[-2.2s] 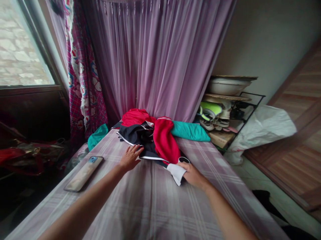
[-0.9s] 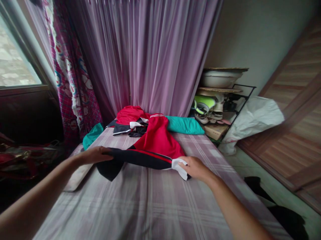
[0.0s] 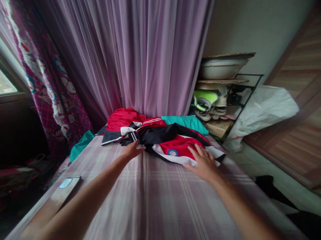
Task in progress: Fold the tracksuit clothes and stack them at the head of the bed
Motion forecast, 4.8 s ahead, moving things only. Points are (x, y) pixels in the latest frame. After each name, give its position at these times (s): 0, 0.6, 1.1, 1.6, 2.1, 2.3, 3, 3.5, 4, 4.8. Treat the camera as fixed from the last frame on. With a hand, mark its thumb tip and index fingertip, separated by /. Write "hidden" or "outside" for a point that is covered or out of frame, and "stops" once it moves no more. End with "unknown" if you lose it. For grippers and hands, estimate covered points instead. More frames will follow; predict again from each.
red, white and navy zip-up tracksuit jacket: (173, 141) (171, 140) (178, 158) (175, 194) (168, 192) (164, 198) (158, 174) (158, 168) (161, 190) (162, 179)
left hand: (144, 148)/(140, 140) (146, 157)/(147, 141) (141, 156)/(144, 156) (129, 189)/(135, 171) (127, 178)/(126, 161) unknown
right hand: (186, 162)/(187, 147) (184, 152)/(180, 149) (208, 165)/(198, 162) (196, 182)/(189, 172) (176, 170)/(168, 151) (169, 163)/(163, 164) (188, 176)/(183, 173) (211, 189)/(194, 181) (228, 193)/(212, 182) (178, 128)/(179, 127)

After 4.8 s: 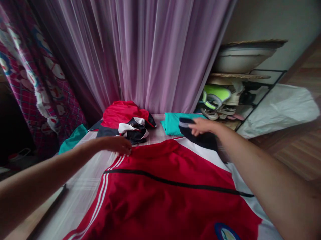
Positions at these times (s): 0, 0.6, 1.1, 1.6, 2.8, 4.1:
red, white and navy zip-up tracksuit jacket: (168, 190) (162, 186) (167, 178) (163, 188) (154, 180) (159, 189)
left hand: (127, 148)/(126, 150) (107, 160)/(106, 158) (102, 195)/(97, 195) (90, 230)/(79, 235) (75, 220)/(79, 208) (129, 141)/(130, 136)
right hand: (187, 128)/(188, 126) (226, 156)/(225, 156) (231, 153)/(234, 150) (255, 235)/(237, 213) (224, 196)/(208, 189) (205, 152)/(207, 150)

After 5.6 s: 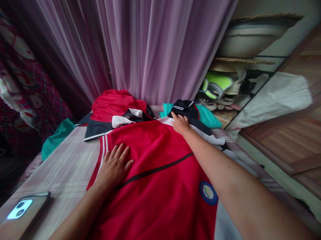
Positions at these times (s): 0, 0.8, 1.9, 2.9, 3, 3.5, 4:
red, white and navy zip-up tracksuit jacket: (158, 173) (165, 198) (160, 186) (173, 203) (172, 197) (172, 195) (175, 189)
left hand: (131, 160)/(129, 147) outside/(123, 238) outside/(102, 222) outside outside (83, 218)/(83, 203) (84, 215)/(88, 200)
right hand: (172, 122)/(171, 113) (262, 218)/(265, 231) (224, 225)/(207, 206) unknown

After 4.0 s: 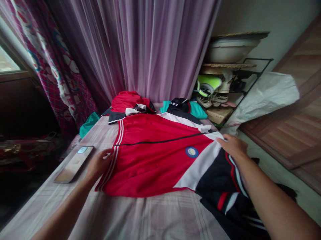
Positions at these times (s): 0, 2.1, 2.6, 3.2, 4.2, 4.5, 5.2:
red, white and navy zip-up tracksuit jacket: (163, 150) (155, 151) (150, 147) (157, 149) (160, 152) (160, 153) (159, 150)
left hand: (113, 154)/(113, 152) (123, 124)/(121, 123) (118, 122)/(116, 119) (131, 157)/(133, 145) (120, 188)/(125, 180) (118, 187)/(122, 187) (119, 180)/(122, 178)
right hand: (215, 139)/(218, 141) (166, 117)/(164, 116) (164, 112)/(164, 113) (184, 143)/(183, 136) unknown

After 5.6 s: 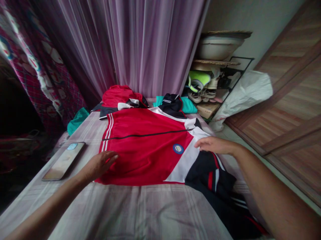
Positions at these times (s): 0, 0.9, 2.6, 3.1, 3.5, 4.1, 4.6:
red, white and navy zip-up tracksuit jacket: (153, 143) (153, 144) (148, 129) (147, 132) (154, 137) (156, 138) (157, 139)
left hand: (118, 156)/(120, 158) (133, 152)/(132, 141) (111, 148)/(109, 149) unknown
right hand: (197, 149)/(192, 148) (184, 141)/(187, 134) (182, 112)/(183, 111) (191, 124)/(191, 126) unknown

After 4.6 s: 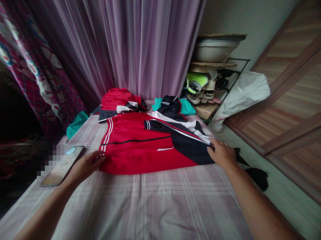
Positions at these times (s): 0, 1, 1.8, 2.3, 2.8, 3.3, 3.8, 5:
red, white and navy zip-up tracksuit jacket: (155, 142) (153, 147) (155, 142) (150, 143) stops
left hand: (105, 157)/(103, 156) (116, 187)/(122, 188) (117, 160)/(111, 162) (120, 157)/(122, 158) (119, 157)/(120, 156) (118, 156)/(121, 154) (127, 167)/(132, 156) (124, 159)/(123, 160)
right hand: (209, 147)/(206, 140) (180, 177)/(181, 179) (169, 152)/(174, 149) (169, 130)/(173, 125) unknown

